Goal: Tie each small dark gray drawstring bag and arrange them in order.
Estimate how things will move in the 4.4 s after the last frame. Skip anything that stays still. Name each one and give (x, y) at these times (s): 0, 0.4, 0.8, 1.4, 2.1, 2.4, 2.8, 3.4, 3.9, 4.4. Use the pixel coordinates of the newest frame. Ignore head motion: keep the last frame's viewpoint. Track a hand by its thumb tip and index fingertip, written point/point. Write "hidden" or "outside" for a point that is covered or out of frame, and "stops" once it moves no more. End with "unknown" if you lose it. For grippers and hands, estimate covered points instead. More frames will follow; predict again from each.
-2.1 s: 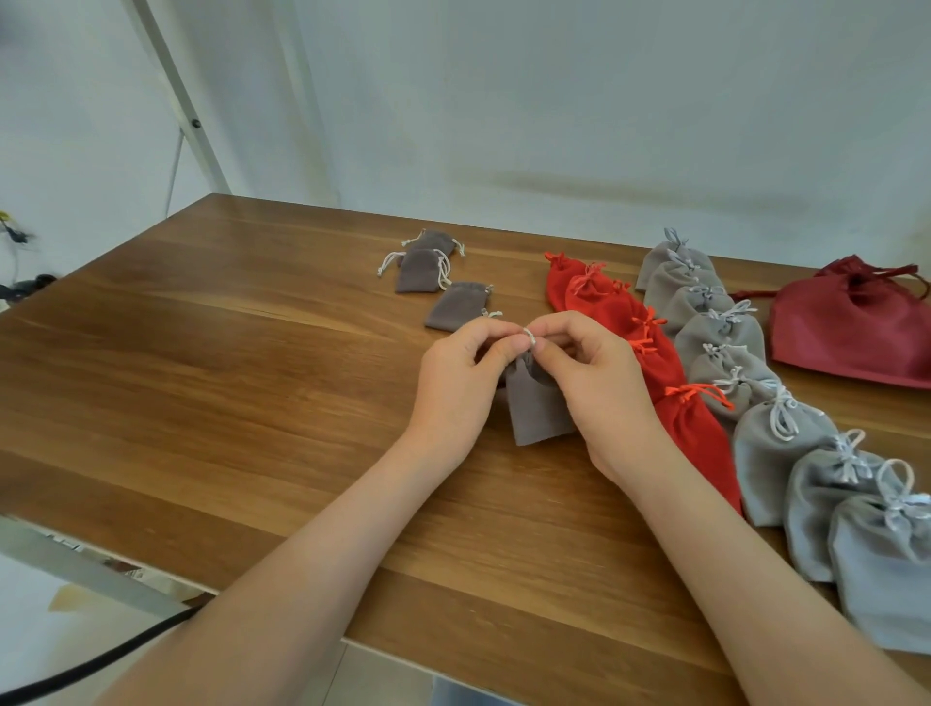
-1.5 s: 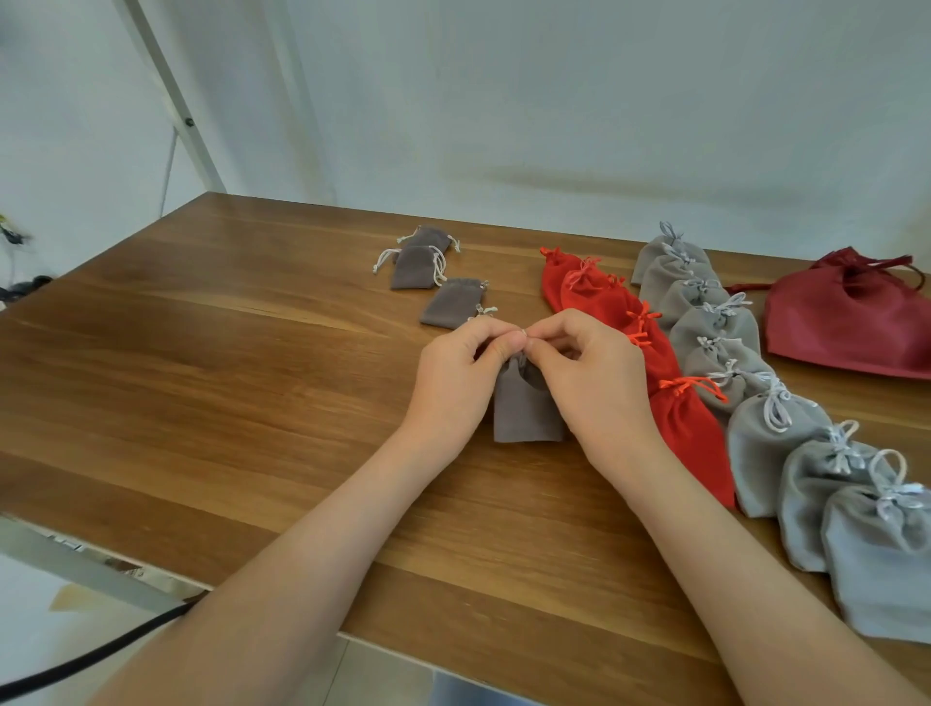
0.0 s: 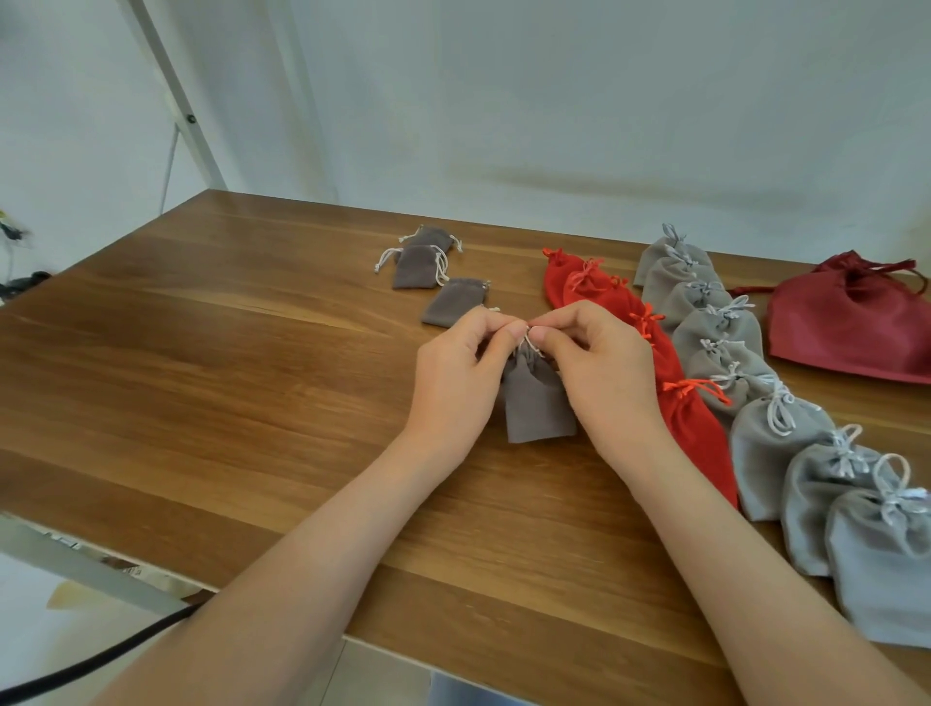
small dark gray drawstring bag: (535, 399) (543, 402) (537, 409) (532, 400) (542, 398) (556, 389) (571, 415) (547, 421) (523, 405) (523, 405)
left hand: (516, 322)/(528, 328) (533, 329)/(538, 340) (537, 339)/(547, 336) (527, 335)/(536, 333) (522, 327)/(545, 325) (529, 328)/(546, 328) (540, 364)/(542, 363) (519, 373)/(517, 349) (503, 352)/(507, 343) (513, 344)/(515, 344)
right hand: (535, 325)/(527, 323) (551, 323)/(538, 326) (553, 320)/(545, 327) (530, 336)/(530, 334) (531, 347)/(514, 357) (534, 336)/(519, 355) (541, 350)/(534, 364) (523, 361)/(525, 369) (524, 358)/(518, 358) (525, 348)/(517, 358)

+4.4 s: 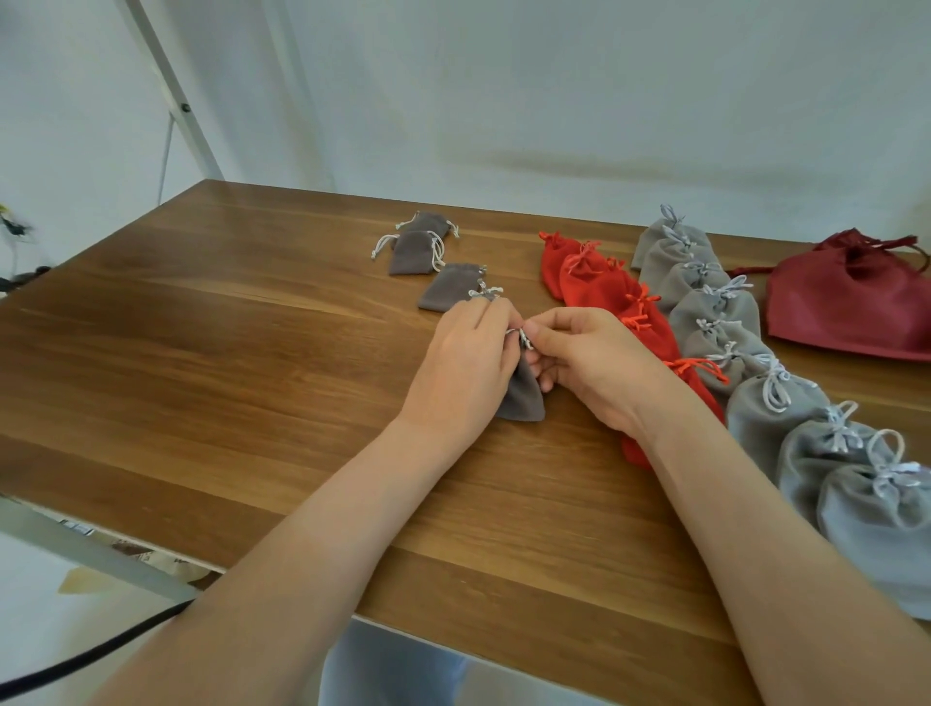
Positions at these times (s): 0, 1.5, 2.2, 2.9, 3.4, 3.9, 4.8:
small dark gray drawstring bag: (519, 387) (524, 356) (512, 342) (505, 330) (500, 315) (494, 295) (494, 295)
small dark gray drawstring bag: (451, 285) (451, 285) (451, 285) (456, 305) (539, 312) (524, 345) (505, 358)
left hand: (508, 326)/(510, 327) (493, 314)/(493, 322) (451, 307)/(464, 282) (450, 308)/(441, 310) (535, 327)/(539, 332) (486, 289)/(491, 318) (466, 295)/(480, 317)
right hand: (521, 331)/(513, 340) (537, 306)/(525, 319) (531, 332)/(540, 294) (495, 354)/(486, 320) (545, 283)/(537, 266) (541, 283)/(507, 296) (481, 333)/(479, 349)

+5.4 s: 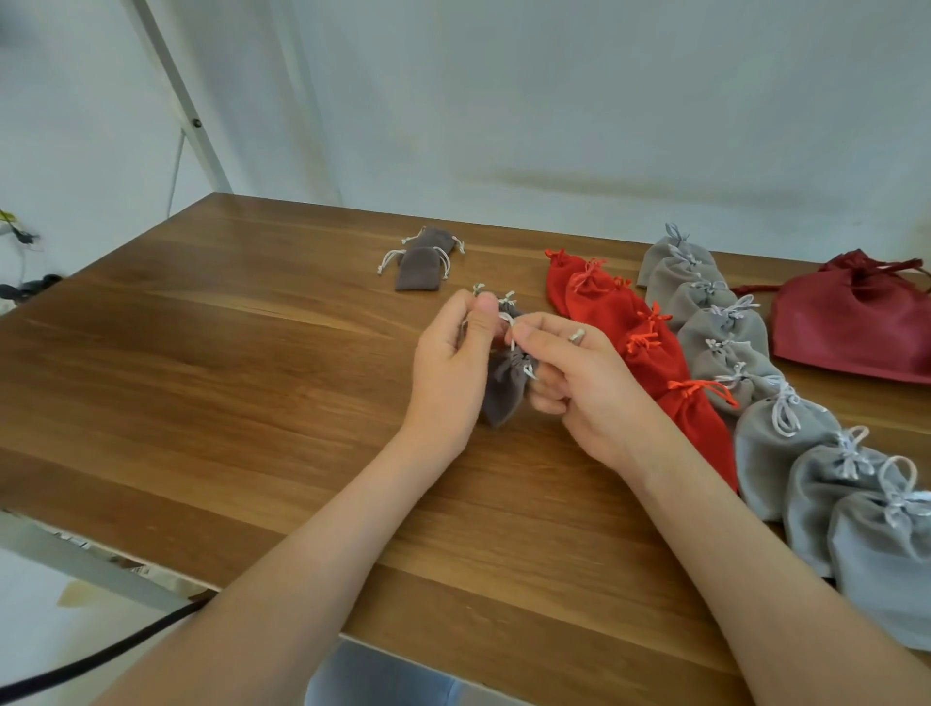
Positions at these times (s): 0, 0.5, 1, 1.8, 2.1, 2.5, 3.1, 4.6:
small dark gray drawstring bag: (502, 387) (520, 378) (535, 383) (518, 415) (525, 397) (500, 383) (492, 383) (506, 408)
left hand: (486, 296)/(497, 334) (510, 325)/(522, 363) (540, 336)/(548, 377) (544, 367)/(551, 366) (525, 333)/(537, 356) (504, 310)/(528, 308) (491, 309)/(479, 291) (509, 327)/(517, 334)
right hand: (513, 328)/(506, 341) (527, 316)/(516, 326) (532, 326)/(518, 333) (532, 335)/(529, 359) (537, 314)/(538, 312) (511, 331)/(501, 332) (533, 323)/(541, 362) (545, 322)/(544, 354)

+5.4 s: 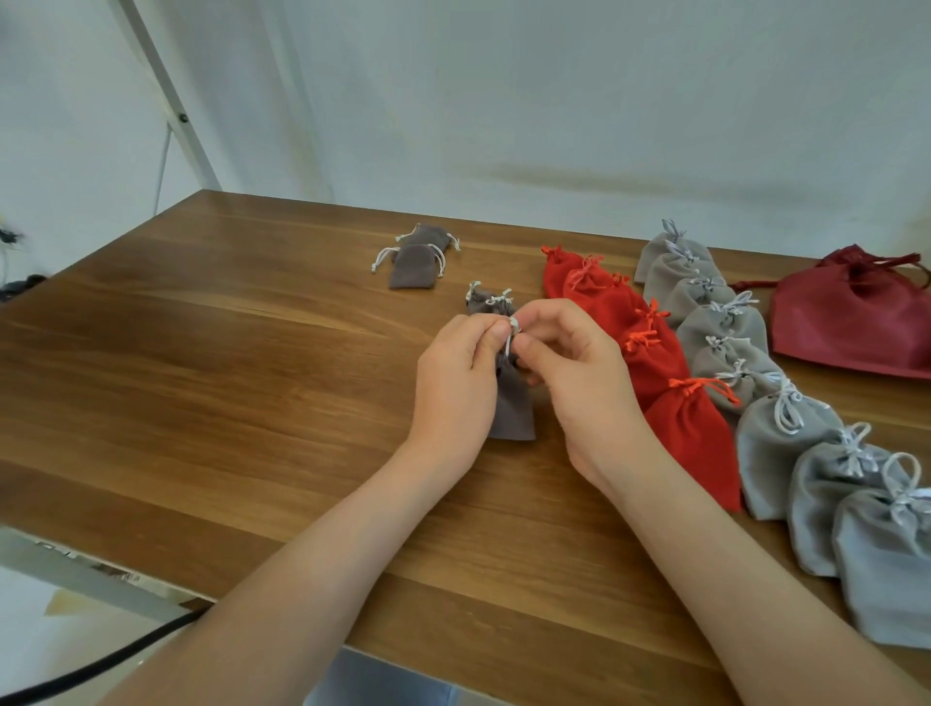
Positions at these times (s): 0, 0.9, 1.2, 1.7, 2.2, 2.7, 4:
small dark gray drawstring bag: (511, 402) (516, 407) (508, 399) (506, 405) (505, 398) (501, 393) (561, 412)
left hand: (497, 322)/(520, 321) (510, 317)/(530, 327) (498, 314)/(510, 330) (499, 316)/(518, 330) (497, 312)/(514, 334) (487, 309)/(515, 313) (528, 355)/(538, 349)
right hand: (517, 343)/(509, 326) (530, 335)/(523, 328) (513, 341)/(509, 337) (503, 344)/(498, 356) (500, 332)/(494, 337) (493, 334)/(490, 341) (535, 343)/(524, 370)

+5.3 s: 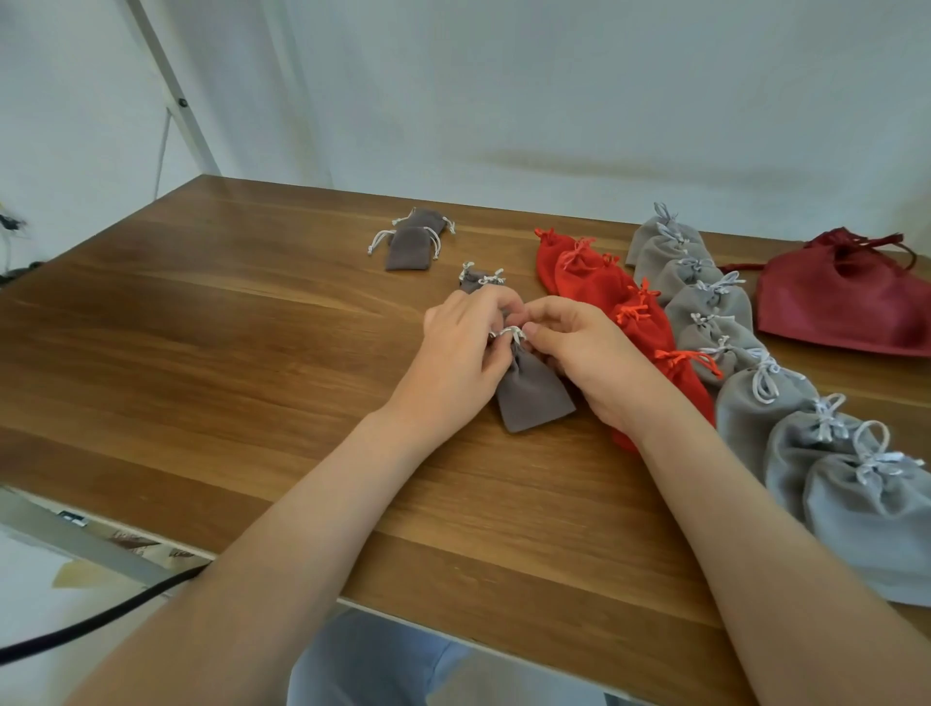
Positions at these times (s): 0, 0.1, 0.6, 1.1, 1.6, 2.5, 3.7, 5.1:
small dark gray drawstring bag: (532, 390) (530, 388) (527, 382) (522, 382) (532, 373) (521, 387) (510, 379) (490, 341)
left hand: (500, 333)/(517, 315) (502, 330)/(519, 306) (498, 321)/(513, 296) (497, 325)/(514, 299) (505, 315)/(517, 313) (499, 333)/(512, 310) (487, 315)/(492, 317) (425, 284)/(426, 250)
right hand: (521, 325)/(502, 330) (515, 330)/(494, 331) (519, 326)/(505, 327) (507, 319)/(500, 328) (514, 316)/(503, 334) (515, 334)/(505, 328) (515, 325)/(516, 328) (478, 356)/(460, 311)

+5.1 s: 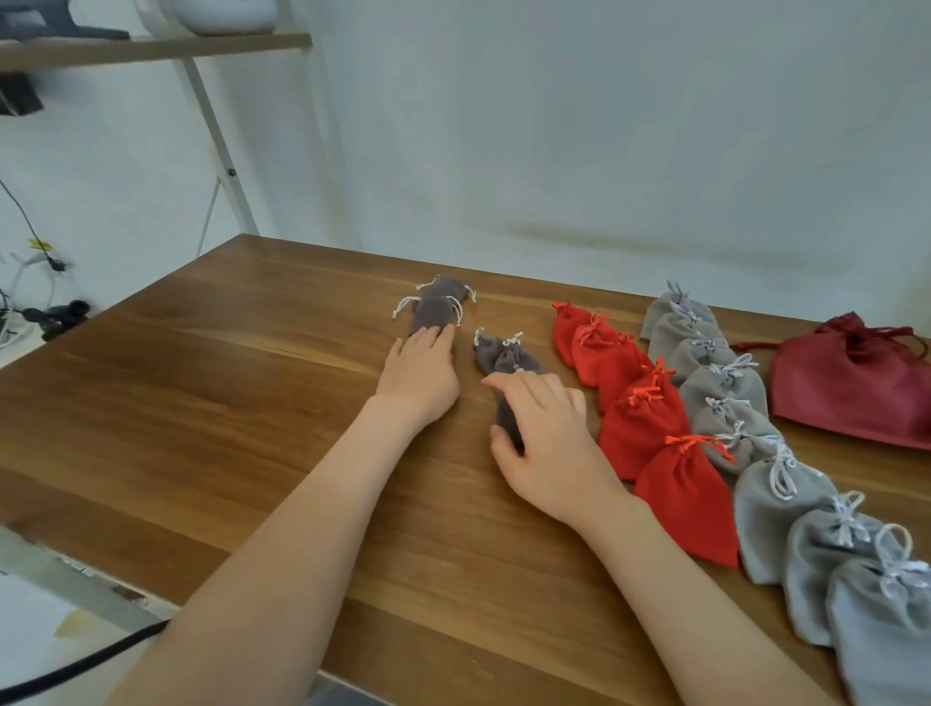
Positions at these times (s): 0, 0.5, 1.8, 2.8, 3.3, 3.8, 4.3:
small dark gray drawstring bag: (433, 314) (434, 350) (526, 419) (479, 483) (501, 459) (498, 455) (506, 471)
small dark gray drawstring bag: (447, 288) (436, 330) (423, 351) stops
left hand: (446, 351)/(448, 317) (420, 342)/(419, 349) (481, 374)/(466, 422) (477, 379)/(470, 391) (489, 403)/(497, 406) (495, 395)/(493, 407) (513, 417)/(514, 436)
right hand: (497, 430)/(481, 385) (493, 420)/(473, 390) (589, 368)/(567, 379) (479, 408)/(480, 424) (502, 393)/(492, 386) (509, 383)/(501, 382) (503, 396)/(500, 396)

